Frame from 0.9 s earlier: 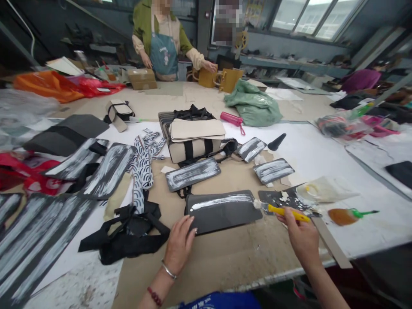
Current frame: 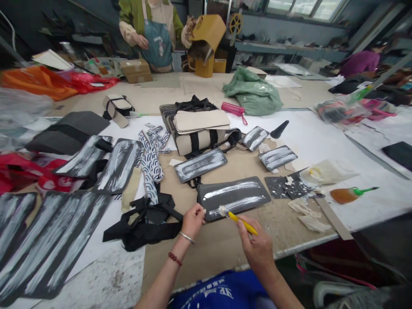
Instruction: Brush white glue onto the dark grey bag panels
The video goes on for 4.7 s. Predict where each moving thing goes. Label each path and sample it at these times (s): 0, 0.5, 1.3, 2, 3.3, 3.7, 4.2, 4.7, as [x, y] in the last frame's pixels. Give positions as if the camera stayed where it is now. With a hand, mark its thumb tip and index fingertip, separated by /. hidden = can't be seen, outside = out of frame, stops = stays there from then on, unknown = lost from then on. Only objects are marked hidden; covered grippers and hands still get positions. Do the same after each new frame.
yellow-handled glue brush: [238, 221] [238, 218] [238, 212] [238, 211] [237, 212] [272, 196] [255, 195] [221, 204]
dark grey bag panel: [234, 197] [234, 197] [234, 196] [236, 200] [233, 197] [225, 198] [226, 200] [231, 200]
left hand: [205, 210]/[203, 215] [206, 211]/[207, 217] [207, 205]/[206, 207] [203, 202]/[205, 195] [202, 202]/[201, 206] [198, 207]/[194, 212] [200, 211]/[200, 212] [203, 214]/[202, 217]
right hand: [240, 226]/[235, 219] [243, 218]/[239, 215] [243, 211]/[239, 210] [242, 212]/[239, 210] [243, 212]/[238, 210] [276, 197]/[273, 195] [250, 201]/[246, 195] [231, 200]/[226, 199]

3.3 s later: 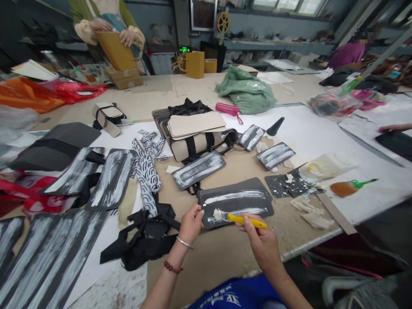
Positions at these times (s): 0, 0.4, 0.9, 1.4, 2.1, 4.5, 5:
yellow-handled glue brush: [240, 220] [275, 199] [257, 201] [223, 213] [245, 222] hidden [266, 205]
dark grey bag panel: [235, 203] [226, 204] [226, 205] [230, 204] [232, 204] [104, 274] [104, 272]
dark grey bag panel: hidden hidden [264, 192] [264, 192] [264, 192] [264, 192] [210, 216]
left hand: [203, 210]/[202, 215] [200, 217]/[196, 223] [202, 221]/[202, 221] [205, 224]/[205, 227] [207, 226]/[208, 230] outside [187, 255]/[179, 252]
right hand: [247, 220]/[241, 217] [279, 201]/[275, 198] [253, 208]/[248, 201] [233, 208]/[228, 207] [253, 222]/[244, 219] unknown

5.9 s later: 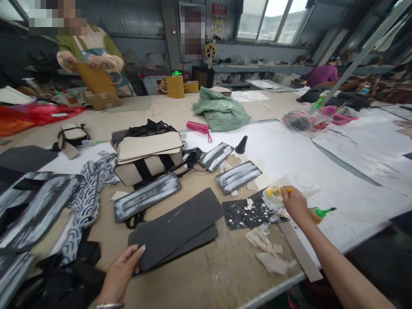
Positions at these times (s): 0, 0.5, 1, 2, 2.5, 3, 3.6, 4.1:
yellow-handled glue brush: [283, 191] hidden hidden [202, 234] [212, 240] [142, 302] [177, 238] [201, 246]
dark grey bag panel: [177, 227] [171, 230] [168, 238] [163, 245] [164, 245] [164, 244] [162, 248] [167, 245]
left hand: [147, 246]/[144, 250] [136, 249]/[135, 253] [132, 255]/[131, 258] [124, 262]/[127, 264] [124, 263]/[128, 263] [124, 264]/[127, 264] [123, 265]/[127, 265] [125, 264]/[129, 261]

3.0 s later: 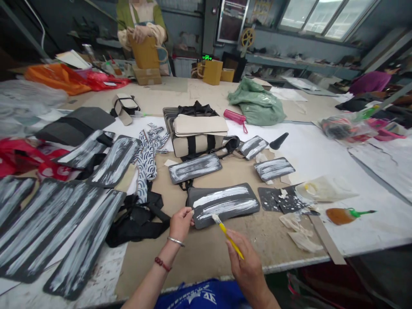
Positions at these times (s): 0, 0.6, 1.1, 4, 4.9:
yellow-handled glue brush: [227, 233] [242, 201] [265, 210] [303, 213] [248, 193]
dark grey bag panel: [225, 204] [223, 207] [224, 206] [315, 173] [315, 173]
dark grey bag panel: [247, 205] [247, 205] [247, 205] [247, 205] [225, 202]
left hand: [194, 211]/[195, 212] [195, 211]/[195, 213] [197, 211]/[194, 211] [237, 166]/[236, 167] [205, 218]/[210, 210]
right hand: [234, 241]/[229, 230] [246, 201]/[243, 200] [266, 215]/[261, 209] [306, 212]/[297, 211] [253, 189]/[252, 192]

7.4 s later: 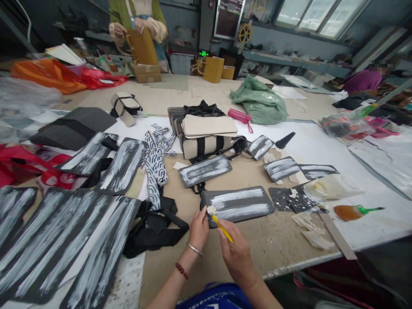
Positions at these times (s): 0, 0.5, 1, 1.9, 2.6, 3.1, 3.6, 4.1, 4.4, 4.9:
yellow-handled glue brush: [220, 225] [225, 223] [258, 221] [295, 204] [290, 227] [263, 219] [272, 198] [277, 212] stops
left hand: [206, 217]/[208, 206] [210, 218]/[207, 207] [207, 210]/[207, 207] [218, 214]/[211, 213] [216, 214]/[209, 213] [215, 216]/[211, 215] [213, 216]/[211, 213] [214, 218]/[217, 206] [215, 218]/[218, 211] [218, 211]/[216, 211]
right hand: [226, 230]/[220, 220] [231, 230]/[223, 222] [265, 220]/[259, 219] [301, 202]/[292, 200] [293, 232]/[288, 222] [272, 221]/[262, 218] [276, 197]/[269, 196] [284, 216]/[276, 211] stops

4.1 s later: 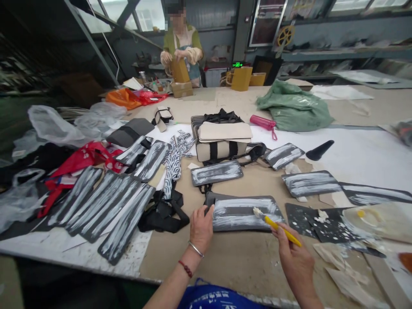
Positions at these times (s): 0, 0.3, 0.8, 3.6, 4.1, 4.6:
yellow-handled glue brush: [276, 226] [276, 227] [276, 226] hidden hidden [324, 232]
dark grey bag panel: [245, 214] [244, 212] [245, 213] [268, 148] stops
left hand: [209, 216]/[214, 206] [210, 217]/[215, 211] [212, 210]/[212, 210] [265, 159]/[263, 158] [225, 200]/[222, 203] [211, 229]/[215, 223]

